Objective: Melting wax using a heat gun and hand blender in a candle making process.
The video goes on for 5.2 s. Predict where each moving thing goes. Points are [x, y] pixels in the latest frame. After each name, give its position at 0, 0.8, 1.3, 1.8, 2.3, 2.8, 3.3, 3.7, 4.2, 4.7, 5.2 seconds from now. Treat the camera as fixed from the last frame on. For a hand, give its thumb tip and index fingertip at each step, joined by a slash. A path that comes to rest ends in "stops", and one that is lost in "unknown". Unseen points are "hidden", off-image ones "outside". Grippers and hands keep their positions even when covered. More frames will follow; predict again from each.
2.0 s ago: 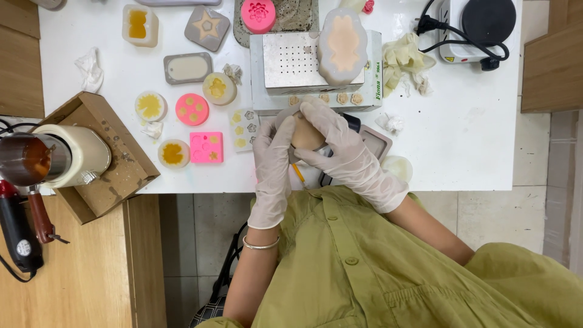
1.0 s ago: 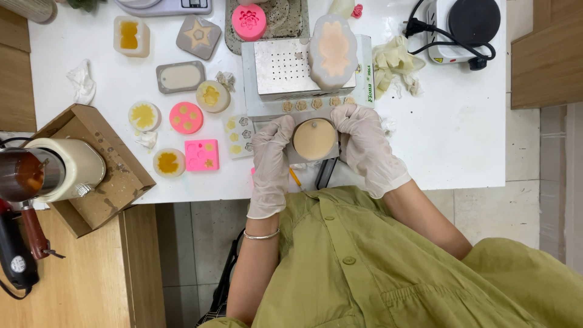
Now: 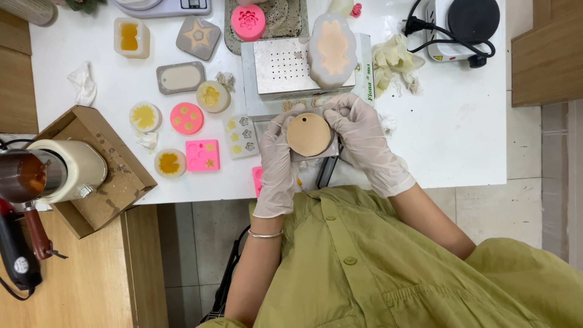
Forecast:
round beige wax disc: [309, 134] [316, 156] [309, 185] [287, 77] [295, 55] [302, 53] [305, 58] stops
gray silicone mold with round cavity: [314, 142] [436, 102] [438, 136] [443, 125] stops
left hand: [288, 119]/[297, 112] [280, 114]/[334, 101] [306, 166]/[313, 160] [297, 75]/[290, 66] [295, 83]/[295, 49] [311, 71]/[305, 25] [316, 82]/[307, 29] [323, 85]/[317, 37] [318, 71]/[307, 19] [321, 19]/outside [315, 30]/[293, 48]
right hand: [329, 111]/[327, 106] [470, 102]/[479, 98] [456, 140]/[454, 143] [390, 127]/[390, 117] [406, 139]/[407, 128] [392, 138]/[392, 128] [389, 142]/[390, 133] [388, 150]/[388, 141] [391, 158]/[390, 147] [392, 153]/[391, 144] [391, 153]/[391, 144]

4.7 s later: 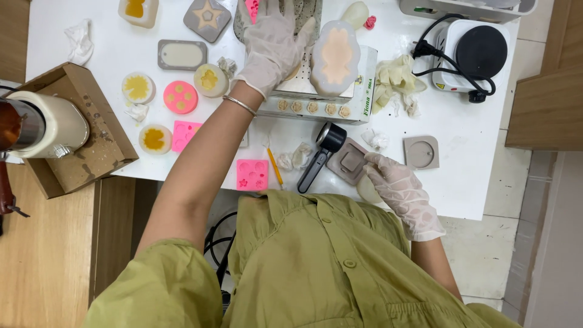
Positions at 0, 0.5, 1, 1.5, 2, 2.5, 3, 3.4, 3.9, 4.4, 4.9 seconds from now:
round beige wax disc: [281, 61] [281, 61] [281, 61] [276, 64] [276, 64] [275, 72] [325, 77] [321, 75] [270, 53] [277, 53] [277, 53]
left hand: [312, 23]/outside [306, 33]/[282, 47] outside/[250, 14] [289, 58]/[269, 19] [288, 60]/[268, 25] [292, 88]/[272, 37] [360, 109]/[309, 29] [343, 104]/[304, 28] [293, 67]/[252, 7] [292, 74]/[255, 17] [281, 115]/[273, 100]
right hand: [367, 169]/[368, 159] [366, 168]/[368, 159] [372, 166]/[373, 158] [371, 167]/[371, 158] [368, 166]/[369, 156] [359, 164]/[360, 151] [364, 69]/[354, 70] [332, 92]/[335, 69] [371, 108]/[357, 105] [378, 157]/[370, 153] [362, 157]/[355, 152]

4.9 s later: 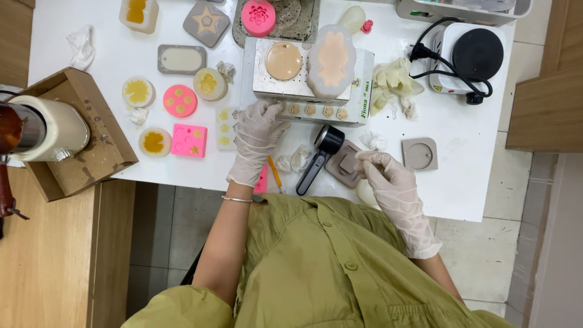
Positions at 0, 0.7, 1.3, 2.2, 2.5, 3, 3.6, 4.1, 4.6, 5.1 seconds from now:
small beige wax flower: [280, 108] [266, 74] [250, 36] [221, 90] [239, 51] [263, 39] [267, 47] stops
small beige wax flower: [294, 109] [294, 109] [294, 109] [294, 109] [294, 109] [294, 109] hidden hidden [279, 47] [280, 47]
left hand: [286, 122]/[278, 107] [271, 82]/[261, 67] [256, 42]/[255, 33] [226, 97]/[221, 86] [249, 61]/[239, 41] [270, 50]/[263, 22] [256, 75]/[233, 40] [256, 83]/[237, 54] [272, 58]/[271, 31] [274, 55]/[264, 26]
right hand: [366, 165]/[359, 159] [365, 166]/[357, 162] [338, 154]/[339, 140] [289, 59]/[290, 50] [265, 78]/[299, 45] [286, 109]/[291, 77] [288, 109]/[290, 94] [282, 94]/[276, 80] [278, 64]/[274, 49] [280, 59]/[286, 32]

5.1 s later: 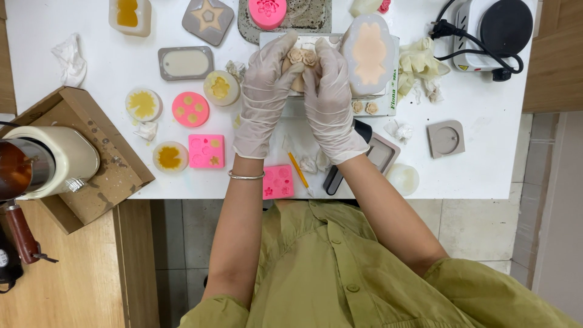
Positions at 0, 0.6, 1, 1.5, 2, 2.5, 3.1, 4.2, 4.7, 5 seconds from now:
small beige wax flower: [295, 56] [276, 70] stops
small beige wax flower: [310, 57] [290, 71] stops
translucent rectangular flower mold: [249, 138] [249, 138] [249, 138] [249, 138] [249, 138] [243, 129] [248, 148] [320, 179] [305, 167] [309, 174]
black handheld blower: [346, 159] [346, 159] [346, 159] [346, 159] [346, 159] [346, 159] [340, 157] [352, 162] [332, 192] [334, 176]
left hand: [301, 65]/[290, 33] [171, 159]/[153, 146] [221, 167]/[194, 151] [263, 155]/[235, 131] [264, 133]/[230, 110] [265, 135]/[217, 110] [259, 146]/[232, 123] [285, 154]/[317, 146] [285, 148]/[301, 141] [281, 149]/[307, 145]
right hand: [310, 70]/[321, 42] [323, 165]/[318, 162] [287, 194]/[288, 176] [288, 202]/[284, 190] [288, 204]/[284, 190] [293, 198]/[290, 185] [335, 163]/[339, 152] [343, 182]/[363, 156] [345, 197]/[342, 175] [345, 187]/[343, 166]

